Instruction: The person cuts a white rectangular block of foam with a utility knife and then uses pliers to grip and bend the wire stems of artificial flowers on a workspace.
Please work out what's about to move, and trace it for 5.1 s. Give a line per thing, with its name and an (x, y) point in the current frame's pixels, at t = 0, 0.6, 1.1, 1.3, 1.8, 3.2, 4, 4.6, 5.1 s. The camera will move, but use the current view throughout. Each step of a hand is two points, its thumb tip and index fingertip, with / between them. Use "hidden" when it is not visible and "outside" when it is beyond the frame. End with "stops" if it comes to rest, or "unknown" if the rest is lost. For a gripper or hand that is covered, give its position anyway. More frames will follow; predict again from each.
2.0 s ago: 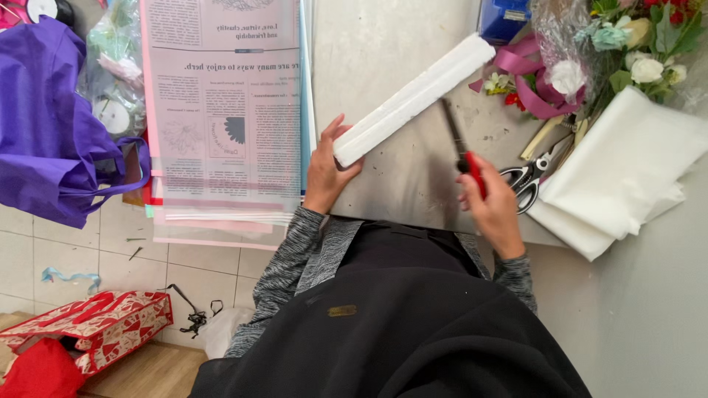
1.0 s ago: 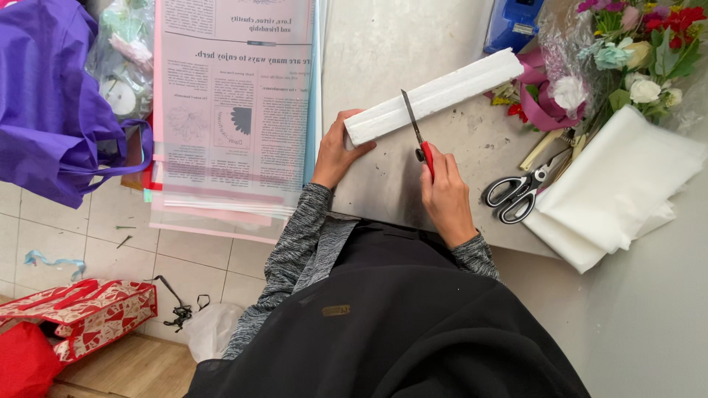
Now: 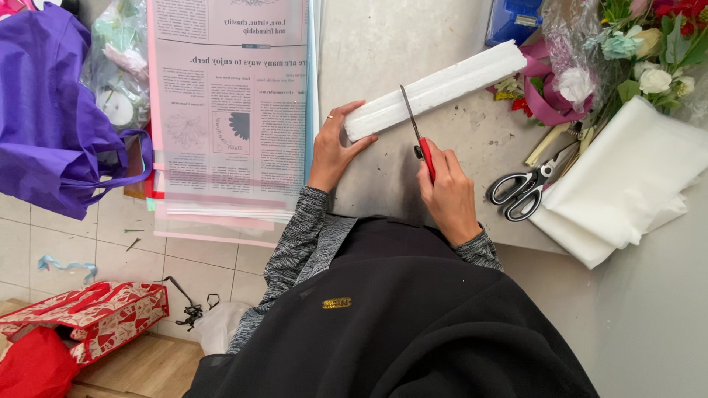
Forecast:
left hand: (378, 142)/(361, 108) (354, 123)/(330, 91) (292, 111)/(292, 87) (316, 109)/(317, 89) (378, 138)/(357, 92) (377, 137)/(351, 90) (376, 138)/(351, 90) (369, 146)/(328, 90) (325, 106)/(330, 87)

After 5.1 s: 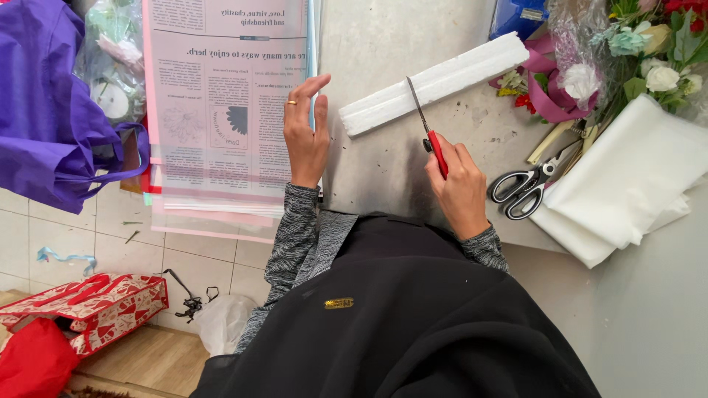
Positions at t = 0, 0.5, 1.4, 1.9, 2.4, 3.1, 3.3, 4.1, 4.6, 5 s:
left hand: (325, 102)/(329, 83) (389, 114)/(385, 95) (413, 118)/(409, 96) (414, 118)/(409, 96) unknown

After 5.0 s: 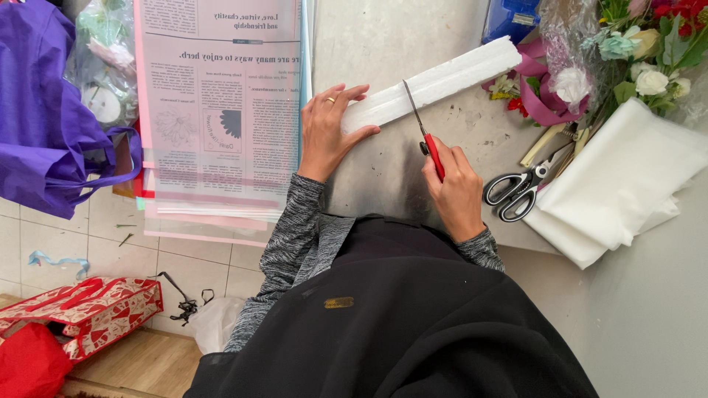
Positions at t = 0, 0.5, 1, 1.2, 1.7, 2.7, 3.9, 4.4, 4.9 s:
left hand: (381, 133)/(366, 90) (325, 97)/(328, 80) (382, 134)/(371, 95) (382, 131)/(372, 95) (367, 102)/(363, 75) (404, 113)/(399, 102) (403, 110)/(397, 101) (404, 114)/(390, 84) (406, 111)/(390, 85)

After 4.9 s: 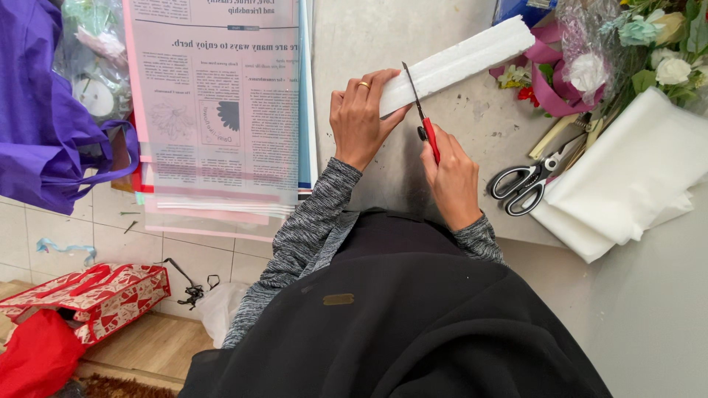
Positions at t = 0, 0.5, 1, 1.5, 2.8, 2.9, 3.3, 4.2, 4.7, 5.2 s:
long white foam block: (444, 73) (445, 72) (445, 73) (447, 73) (450, 72) (450, 71) (450, 71) (462, 73) stops

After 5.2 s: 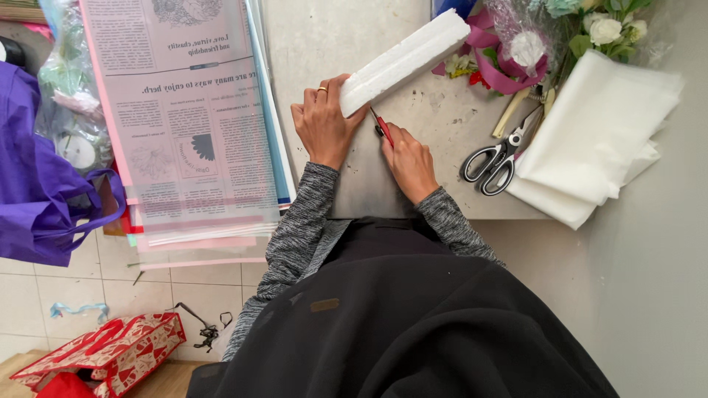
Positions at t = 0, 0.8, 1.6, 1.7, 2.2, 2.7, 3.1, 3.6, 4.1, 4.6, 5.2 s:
red utility knife: (381, 123) (471, 106) outside outside outside outside (399, 62) (420, 73) (417, 69) (397, 97) (379, 123)
long white foam block: (398, 69) (404, 65) outside outside outside hidden hidden hidden hidden hidden hidden
short white foam piece: hidden (329, 113) (329, 113) (329, 113) (329, 113) (329, 113) (331, 112) (363, 135) (366, 125) (346, 132) (346, 132)
left hand: (370, 105)/(344, 81) (326, 165)/(271, 102) (259, 181)/(234, 164) (260, 173)/(236, 155) (262, 163)/(235, 138) (303, 146)/(263, 108) (332, 140)/(302, 111) (362, 163)/(342, 130) (363, 159)/(335, 110) (350, 140)/(367, 107) (361, 151)/(384, 134)
right hand: (385, 145)/(387, 128) (439, 136)/(457, 124) (401, 19)/outside outside outside outside (396, 87)/(410, 63) (434, 110)/(447, 89) (416, 99)/(431, 73) (402, 103)/(393, 86) (374, 139)/(394, 122)

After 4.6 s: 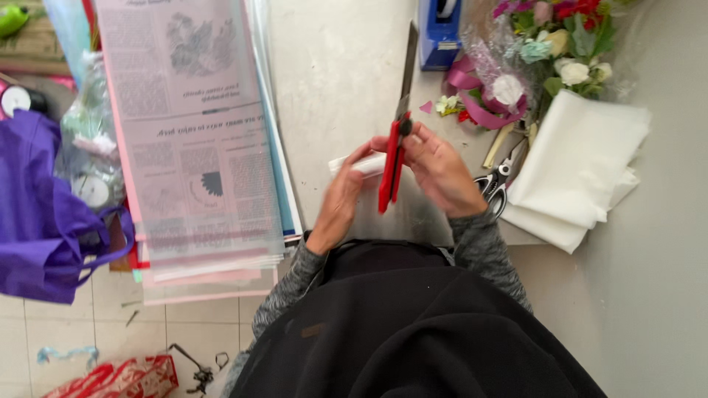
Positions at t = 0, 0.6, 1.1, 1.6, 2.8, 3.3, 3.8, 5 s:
red utility knife: (397, 138) (380, 162) (377, 163) (353, 158) (394, 168) (374, 151) (370, 2) outside
left hand: (357, 176)/(370, 146) (366, 185)/(385, 169) (365, 183)/(386, 169) (341, 160)/(370, 141) (390, 182)/(395, 144) (381, 164)/(374, 126) (241, 198)/(228, 184) (330, 177)/(325, 163)
right hand: (402, 143)/(393, 129) (378, 174)/(395, 159) (376, 178)/(387, 155) (358, 193)/(359, 176) (402, 194)/(404, 175) (382, 192)/(389, 162) (365, 36)/(384, 28) (502, 165)/(512, 156)

